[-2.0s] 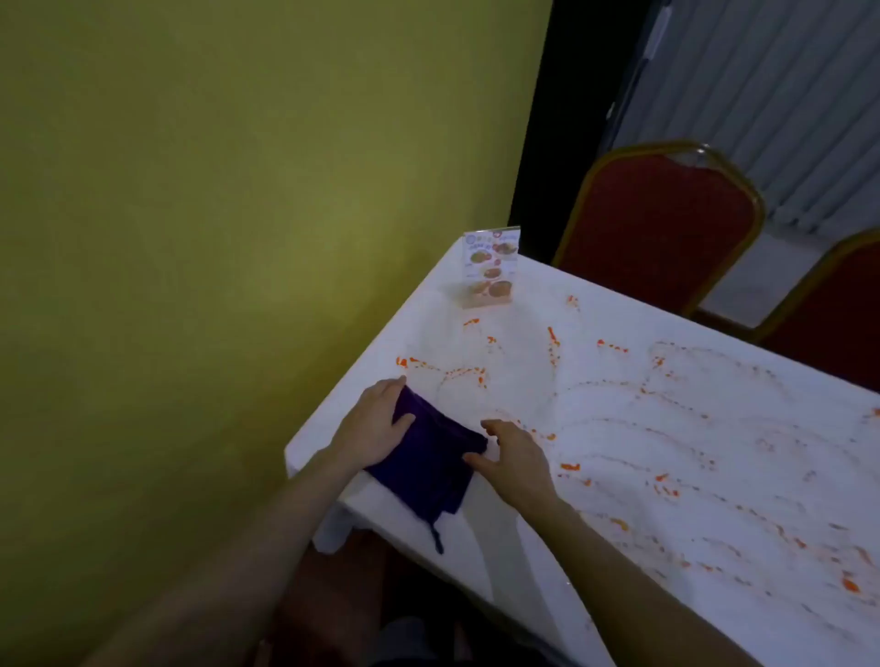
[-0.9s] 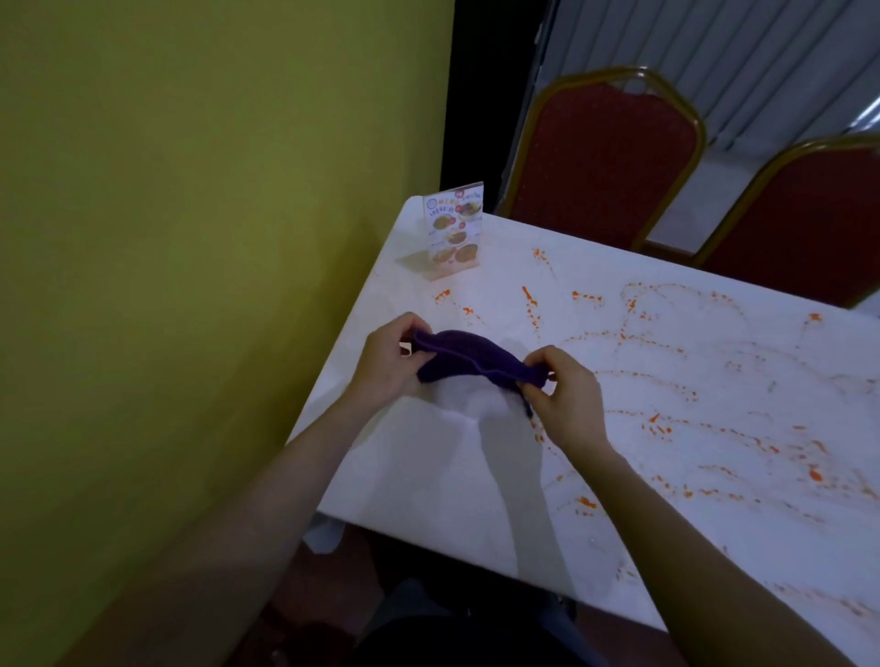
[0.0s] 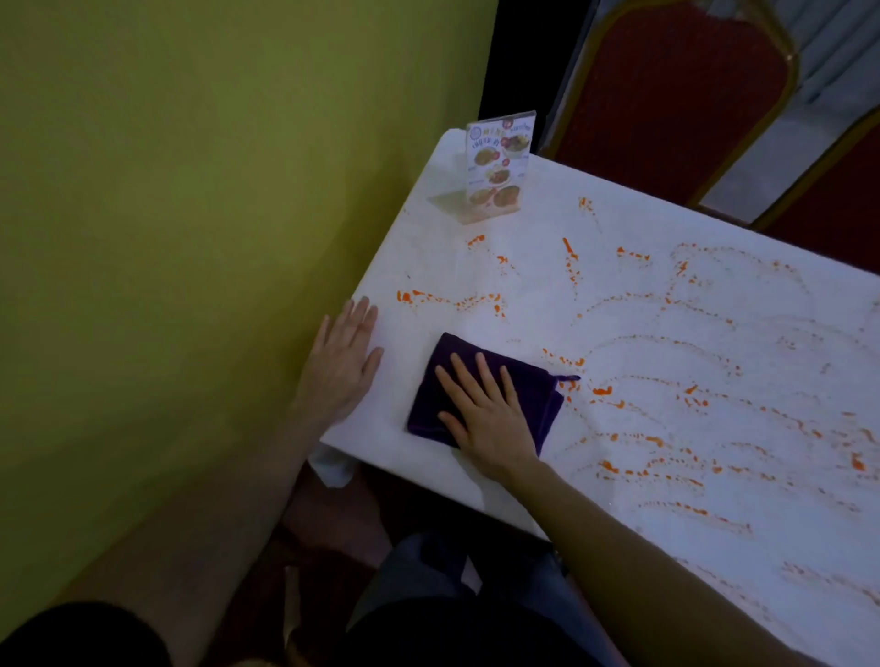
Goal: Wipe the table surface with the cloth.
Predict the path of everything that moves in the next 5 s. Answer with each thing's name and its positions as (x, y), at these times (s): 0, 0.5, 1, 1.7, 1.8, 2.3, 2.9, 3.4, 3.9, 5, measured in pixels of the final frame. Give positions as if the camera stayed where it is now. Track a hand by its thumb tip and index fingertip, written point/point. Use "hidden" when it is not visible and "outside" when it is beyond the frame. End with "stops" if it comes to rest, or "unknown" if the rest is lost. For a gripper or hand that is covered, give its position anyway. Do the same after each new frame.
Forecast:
purple cloth: (484, 395) (499, 357) (484, 388) (467, 335) (481, 364) (471, 311) (499, 275) (544, 313) (487, 365) (486, 285)
left hand: (376, 346)/(370, 311) (374, 358)/(360, 318) (373, 357)/(360, 317) (375, 363)/(363, 321) (377, 362)/(363, 320) (376, 362)/(363, 320) (376, 361)/(363, 320) (377, 359)/(363, 317) (377, 360)/(363, 320) (363, 376)/(346, 334)
right hand: (442, 411)/(443, 371) (460, 363)/(475, 326) (459, 389)/(442, 355) (427, 345)/(437, 303) (445, 377)/(449, 334) (434, 315)/(443, 280) (462, 275)/(479, 243) (507, 317)/(517, 282) (453, 381)/(450, 339) (457, 286)/(463, 254)

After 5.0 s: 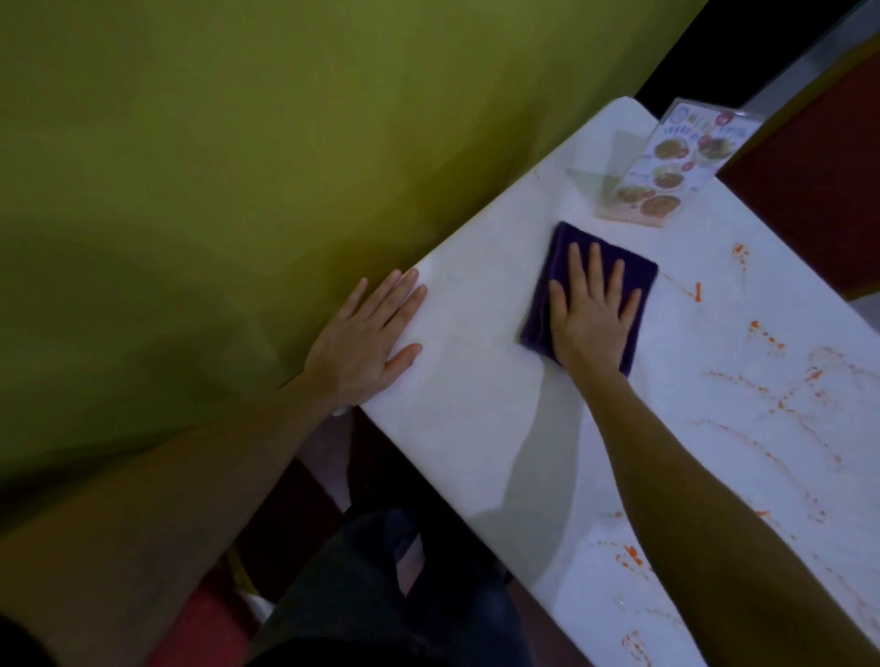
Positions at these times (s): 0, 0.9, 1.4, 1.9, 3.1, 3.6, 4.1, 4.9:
purple cloth: (590, 298) (529, 214) (565, 350) (596, 349) (645, 296) (698, 349) (644, 398) (789, 387)
left hand: (415, 339)/(415, 286) (435, 302)/(437, 251) (437, 304)/(442, 257) (523, 301)/(539, 261) (527, 307)/(542, 263) (529, 306)/(544, 261) (528, 307)/(542, 263) (629, 318)/(637, 277)
right hand: (557, 285)/(579, 251) (495, 191)/(521, 162) (528, 337)/(551, 298) (563, 330)/(584, 297) (609, 276)/(632, 246) (664, 322)/(691, 297) (603, 383)/(622, 346) (763, 357)/(795, 338)

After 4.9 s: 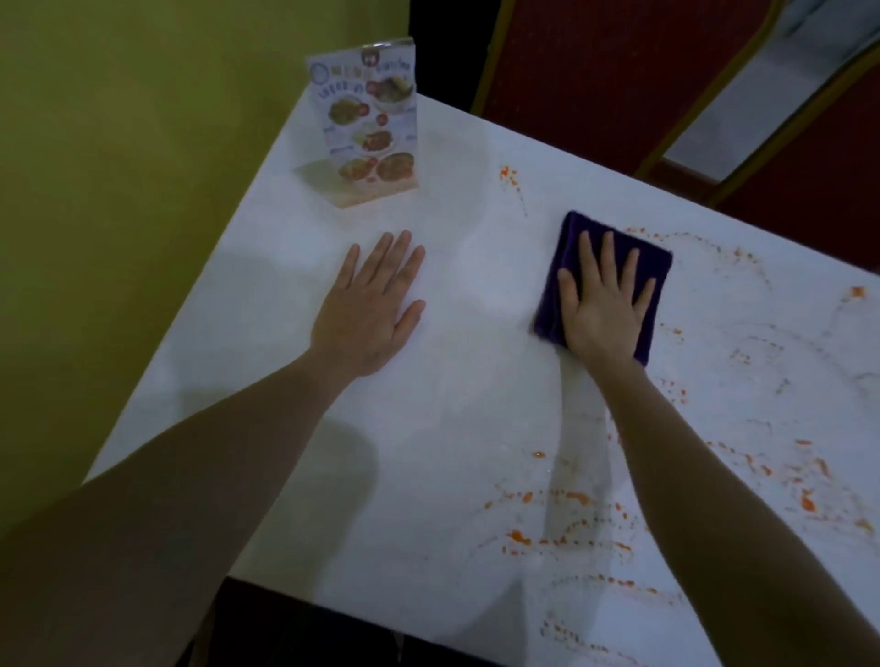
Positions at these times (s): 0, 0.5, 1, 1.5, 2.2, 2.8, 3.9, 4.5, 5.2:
purple cloth: (602, 289) (512, 260) (539, 194) (552, 208) (546, 249) (523, 330) (559, 491) (474, 548) (463, 553)
left hand: (417, 299)/(412, 251) (414, 299)/(412, 248) (416, 298)/(412, 249) (417, 299)/(413, 249) (416, 299)/(414, 248) (418, 299)/(414, 247) (360, 430)/(359, 367) (352, 430)/(359, 370) (352, 429)/(359, 370)
right hand: (566, 272)/(589, 238) (469, 258)/(473, 216) (497, 181)/(514, 147) (516, 199)/(526, 163) (508, 242)/(522, 202) (478, 321)/(493, 277) (507, 479)/(535, 427) (423, 544)/(447, 483) (410, 549)/(433, 486)

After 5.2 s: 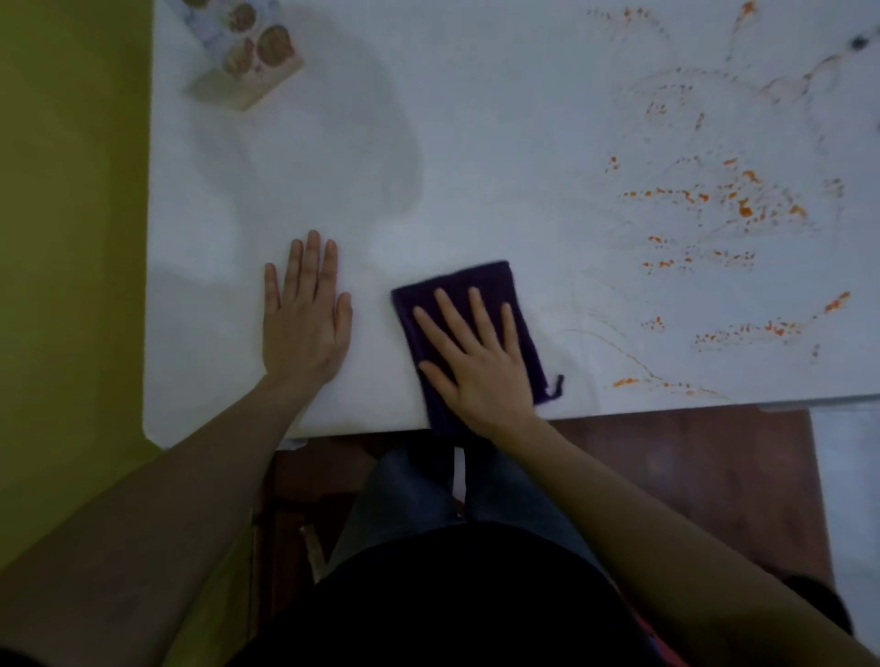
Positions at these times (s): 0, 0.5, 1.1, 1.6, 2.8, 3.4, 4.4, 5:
purple cloth: (470, 349) (498, 252) (663, 364) (634, 290) (686, 237) (710, 297) (593, 290) (668, 247)
left hand: (340, 294)/(324, 244) (340, 295)/(324, 245) (467, 314)/(448, 263) (505, 317)/(482, 268) (505, 315)/(482, 268) (455, 253)/(425, 211) (450, 253)/(421, 207) (449, 251)/(418, 207)
right hand: (427, 362)/(426, 311) (449, 251)/(471, 204) (617, 370)/(627, 322) (588, 303)/(594, 253) (640, 242)/(654, 196) (671, 312)/(665, 266) (551, 310)/(545, 261) (624, 251)/(638, 210)

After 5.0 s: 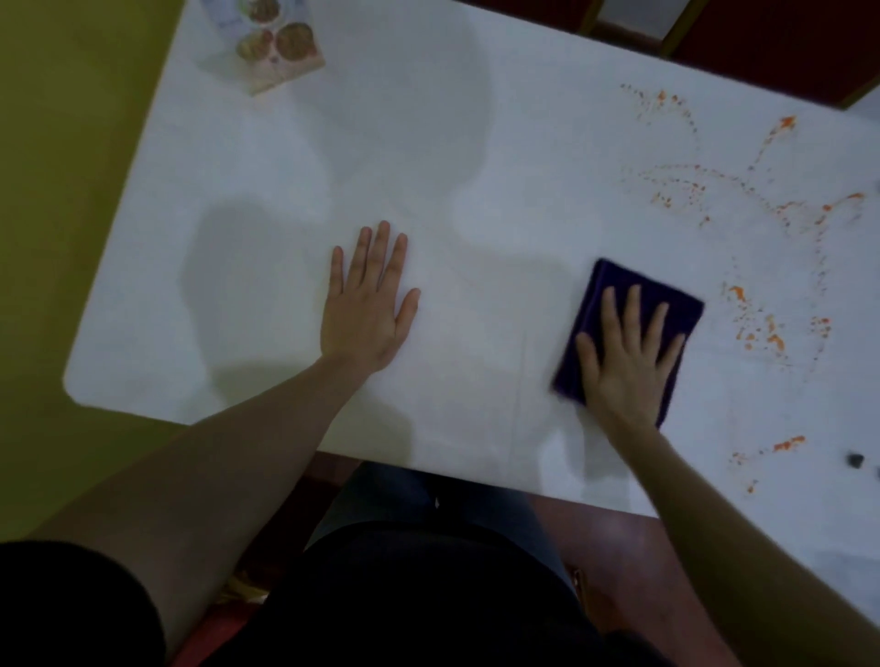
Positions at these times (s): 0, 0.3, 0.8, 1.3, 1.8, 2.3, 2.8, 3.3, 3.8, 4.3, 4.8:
purple cloth: (630, 344) (520, 291) (601, 345) (699, 184) (649, 228) (763, 211) (642, 107) (707, 220) (782, 165) (672, 224) (768, 294)
left hand: (411, 288)/(393, 236) (411, 288)/(395, 236) (440, 272)/(431, 226) (545, 172)/(532, 129) (557, 175)/(541, 130) (556, 175)/(540, 130) (556, 175)/(542, 127) (556, 174)/(539, 129) (556, 176)/(540, 130) (556, 176)/(541, 132) (566, 288)/(556, 238)
right hand: (585, 335)/(613, 297) (477, 294)/(488, 248) (547, 344)/(574, 299) (662, 182)/(679, 142) (608, 230)/(610, 187) (725, 204)/(743, 169) (607, 111)/(607, 73) (663, 219)/(680, 179) (742, 161)/(767, 127) (628, 230)/(637, 187) (721, 293)/(740, 254)

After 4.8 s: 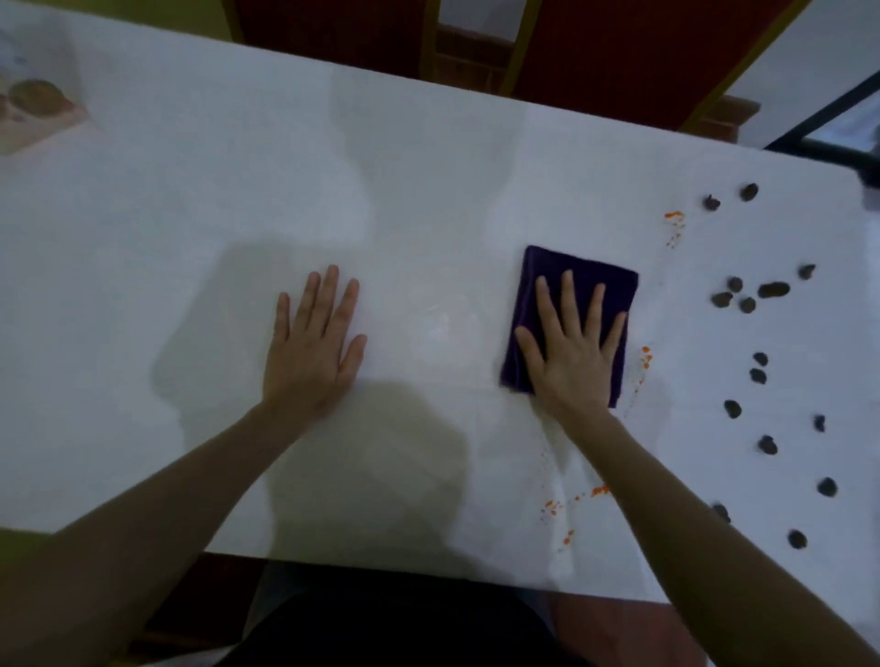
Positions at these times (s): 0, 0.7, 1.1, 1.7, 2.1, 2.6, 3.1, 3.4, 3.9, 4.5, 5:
purple cloth: (571, 327) (618, 360) (491, 369) (517, 445) (571, 354) (477, 512) (502, 391) (484, 523) (519, 401) (651, 356) (664, 338)
left hand: (356, 335)/(347, 282) (359, 339)/(347, 287) (361, 367)/(353, 310) (359, 385)/(351, 330) (344, 393)/(336, 338) (316, 428)/(303, 371) (315, 427)/(305, 371) (316, 427)/(305, 370) (328, 424)/(319, 367) (486, 322)/(478, 271) (513, 263)/(501, 216)
right hand: (522, 329)/(545, 285) (571, 355)/(598, 313) (441, 377)/(456, 326) (464, 445)/(491, 396) (524, 344)/(556, 305) (427, 519)/(449, 466) (449, 383)/(477, 340) (435, 527)/(456, 471) (461, 396)/(493, 349) (605, 349)/(634, 308) (617, 342)/(639, 293)

